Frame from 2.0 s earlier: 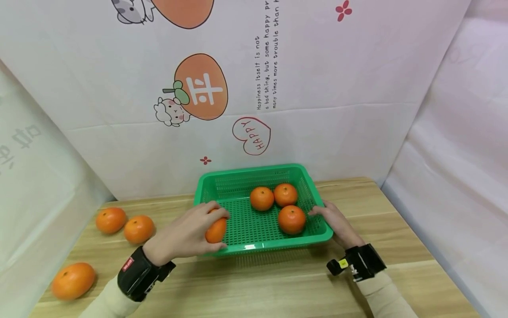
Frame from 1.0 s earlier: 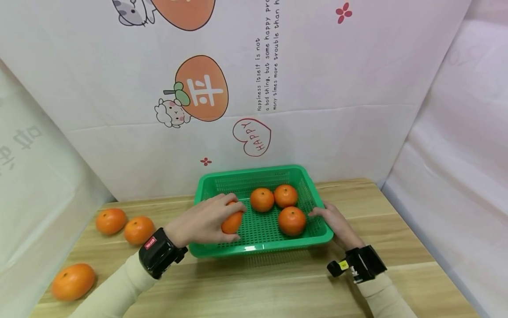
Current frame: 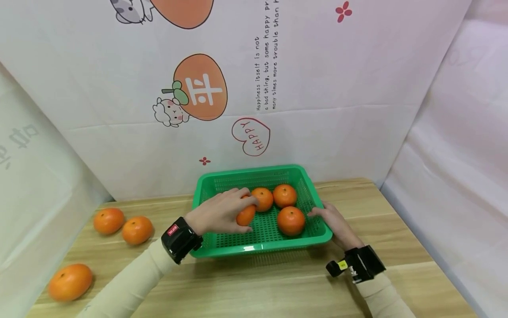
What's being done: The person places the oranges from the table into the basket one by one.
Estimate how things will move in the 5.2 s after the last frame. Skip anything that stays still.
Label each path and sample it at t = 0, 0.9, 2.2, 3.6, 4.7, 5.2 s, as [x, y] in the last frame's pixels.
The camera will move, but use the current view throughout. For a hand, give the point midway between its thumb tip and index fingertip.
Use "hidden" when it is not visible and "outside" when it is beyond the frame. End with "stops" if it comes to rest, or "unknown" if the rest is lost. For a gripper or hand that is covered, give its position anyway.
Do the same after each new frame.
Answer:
orange: [243, 213] [253, 213] [262, 221] [263, 225] stops
left hand: [259, 219] [268, 222] [279, 229] [282, 228] [268, 213] [259, 203]

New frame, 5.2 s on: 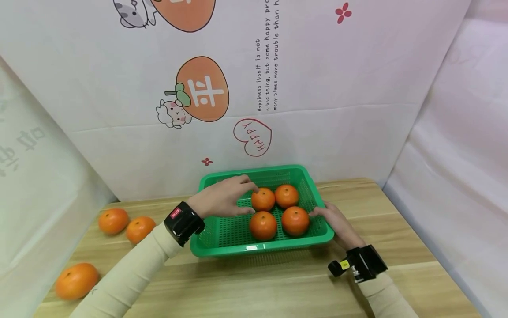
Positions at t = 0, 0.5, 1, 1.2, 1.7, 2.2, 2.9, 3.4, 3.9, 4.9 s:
left hand: [260, 203] [242, 194] [219, 185] [210, 184] [183, 191] [170, 204] [161, 221] [162, 230] stops

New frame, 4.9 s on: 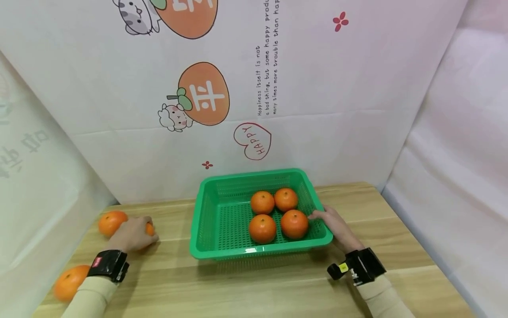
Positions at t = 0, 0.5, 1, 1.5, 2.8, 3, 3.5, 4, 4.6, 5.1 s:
orange: [141, 233] [140, 233] [144, 230] [155, 223] [181, 197] [187, 194] [202, 189] [220, 189] [229, 193] [236, 194]
left hand: [158, 231] [159, 233] [163, 230] [173, 223] [199, 201] [204, 199] [219, 195] [236, 197] [245, 200] [253, 201]

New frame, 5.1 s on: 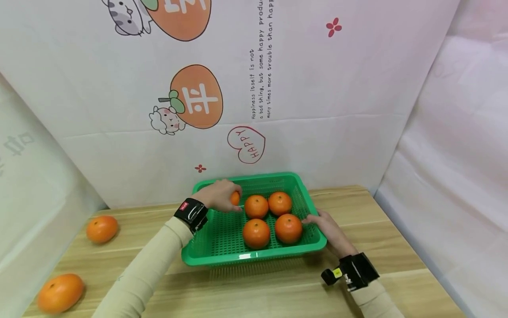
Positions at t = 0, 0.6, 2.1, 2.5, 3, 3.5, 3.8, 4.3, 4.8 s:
orange: [229, 198] [227, 202] [225, 209] stops
left hand: [246, 205] [245, 208] [243, 217] [242, 216] [243, 207] [244, 198] [243, 199] [234, 198] [204, 196]

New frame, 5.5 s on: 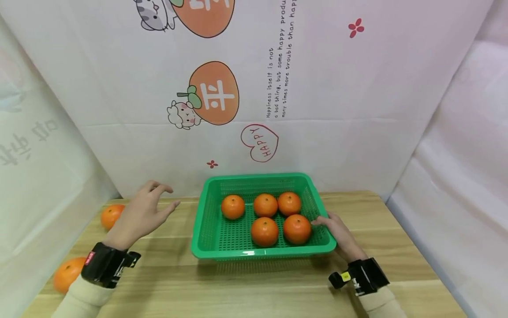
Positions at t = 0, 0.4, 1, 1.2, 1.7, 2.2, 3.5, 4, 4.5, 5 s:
orange: [75, 276] [75, 276] [75, 276] [75, 276] [75, 276] hidden [84, 267] [84, 266] [96, 259] [111, 249]
left hand: [179, 198] [160, 202] [121, 224] [112, 234] [106, 256] unknown

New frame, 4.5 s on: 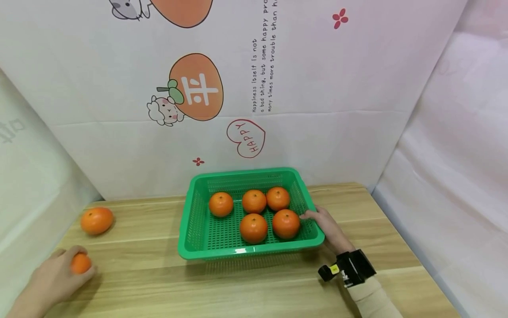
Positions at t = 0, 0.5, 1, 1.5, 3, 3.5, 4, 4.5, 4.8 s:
orange: [74, 268] [90, 257] [104, 245] [116, 237] [176, 218] [198, 215] [212, 212] [228, 213] [229, 215]
left hand: [96, 261] [111, 249] [126, 241] [141, 233] [196, 219] [216, 219] [230, 218] [245, 219] [247, 220]

